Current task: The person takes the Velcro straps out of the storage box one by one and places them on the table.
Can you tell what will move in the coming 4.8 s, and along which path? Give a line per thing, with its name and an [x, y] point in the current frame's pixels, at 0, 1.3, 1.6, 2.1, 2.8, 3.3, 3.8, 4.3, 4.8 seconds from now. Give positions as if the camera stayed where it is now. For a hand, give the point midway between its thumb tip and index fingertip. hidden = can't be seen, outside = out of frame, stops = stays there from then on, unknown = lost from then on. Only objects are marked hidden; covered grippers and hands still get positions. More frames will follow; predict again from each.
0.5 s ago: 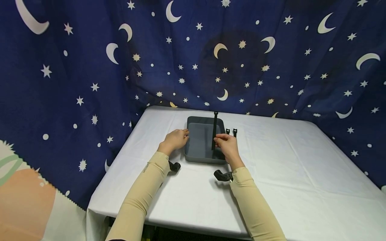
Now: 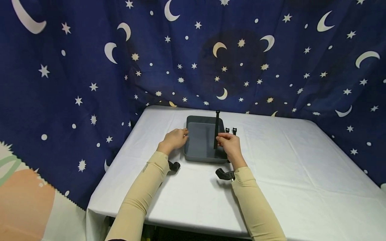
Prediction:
black Velcro strap: [217, 129] [225, 129] [226, 130] [231, 131] [236, 131] [240, 132] [243, 134] [244, 136] [243, 138]
right hand: [224, 136] [233, 136] [234, 137] [239, 137] [243, 138] [247, 140] [250, 141] [251, 143] [251, 145]

